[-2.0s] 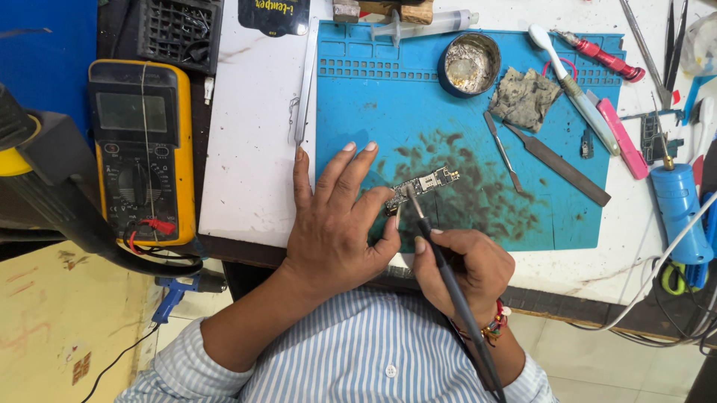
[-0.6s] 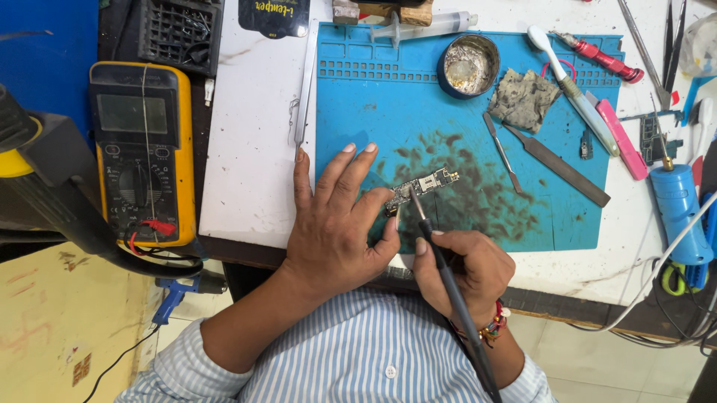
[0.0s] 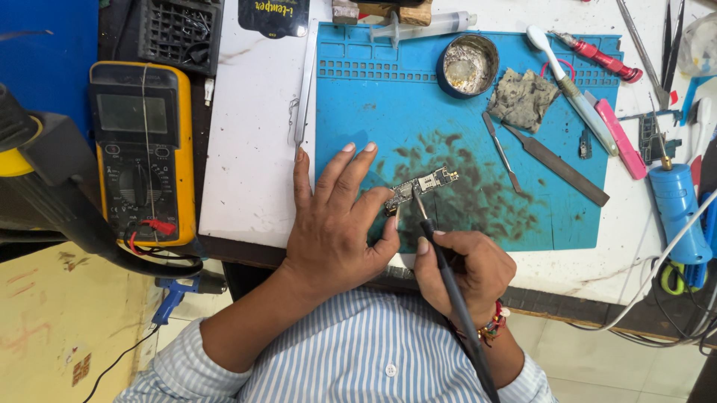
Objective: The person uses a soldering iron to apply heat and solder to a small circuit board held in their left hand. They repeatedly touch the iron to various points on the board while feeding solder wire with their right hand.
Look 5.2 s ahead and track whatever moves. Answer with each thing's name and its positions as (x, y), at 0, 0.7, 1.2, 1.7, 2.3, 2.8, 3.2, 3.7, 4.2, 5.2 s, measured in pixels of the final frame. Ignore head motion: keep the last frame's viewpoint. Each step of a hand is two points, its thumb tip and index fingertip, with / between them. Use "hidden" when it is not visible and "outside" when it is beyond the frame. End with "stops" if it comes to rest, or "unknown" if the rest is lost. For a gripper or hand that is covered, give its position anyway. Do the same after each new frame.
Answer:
small circuit board: (420, 185) (420, 185) (421, 185) (421, 185) (415, 212) stops
dark gray soldering iron: (446, 273) (443, 280) (445, 278) (451, 278) (466, 269) (455, 278) (450, 278) stops
left hand: (393, 224)/(381, 197) (393, 224)/(381, 197) (393, 224)/(383, 197) (394, 223)/(383, 196) (382, 213)/(395, 186) (392, 219)/(385, 193) stops
right hand: (422, 241)/(438, 240) (419, 246)/(435, 243) (421, 246)/(437, 243) (430, 244)/(447, 242) (445, 237)/(463, 228) (429, 250)/(443, 244) (424, 251)/(439, 242) stops

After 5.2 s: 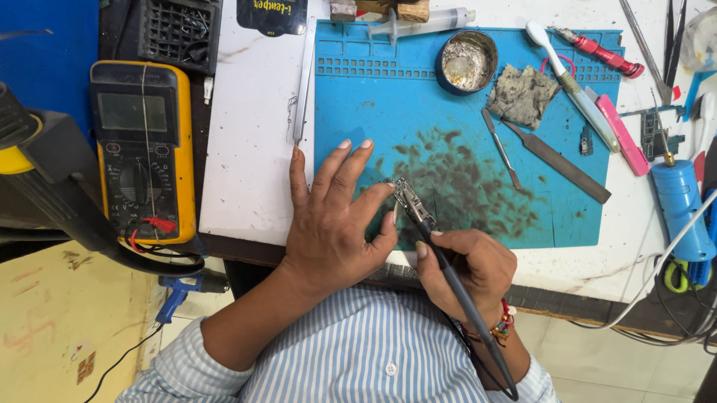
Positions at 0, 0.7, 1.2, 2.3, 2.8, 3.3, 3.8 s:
right hand: (422, 246)/(438, 240) (423, 249)/(439, 242) (425, 249)/(440, 244) (427, 245)/(442, 239) (425, 245)/(440, 238) (437, 245)/(448, 237) (430, 247)/(441, 226)

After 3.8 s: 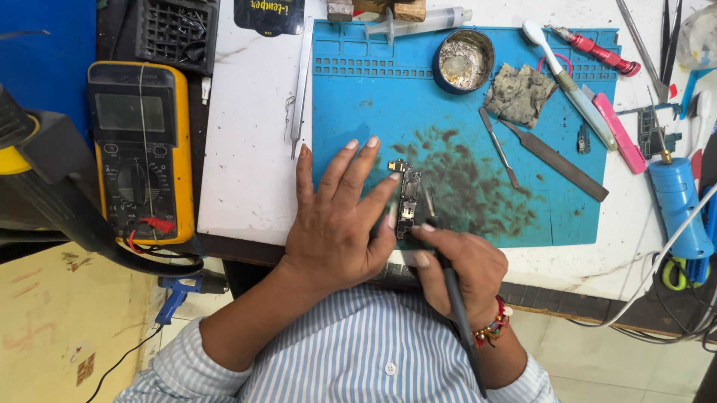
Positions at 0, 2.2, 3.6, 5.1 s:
left hand: (394, 224)/(389, 183) (392, 224)/(379, 199) stops
right hand: (430, 246)/(440, 225) (429, 240)/(444, 237) (425, 246)/(439, 239) (425, 247)/(440, 243)

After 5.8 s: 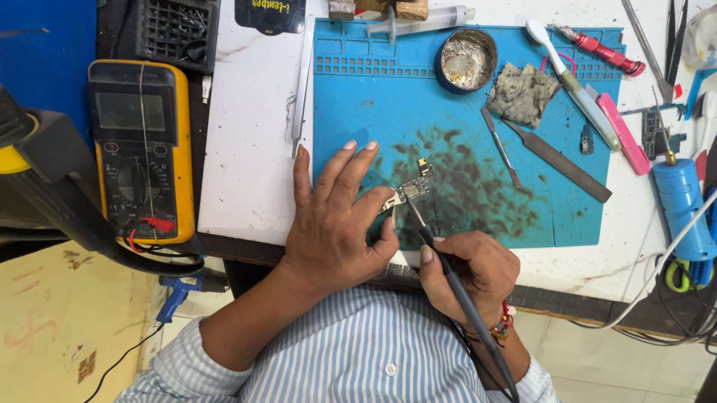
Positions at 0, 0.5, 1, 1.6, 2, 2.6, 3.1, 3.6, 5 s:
left hand: (390, 224)/(384, 195) (391, 223)/(384, 194) (390, 224)/(384, 195) (391, 223)/(384, 194) (390, 221)/(387, 191) (382, 211)/(384, 188) stops
right hand: (427, 247)/(441, 243) (427, 244)/(440, 239) (424, 243)/(439, 237) (428, 241)/(442, 236) (440, 241)/(455, 233) (434, 245)/(448, 237) (426, 243)/(439, 235) stops

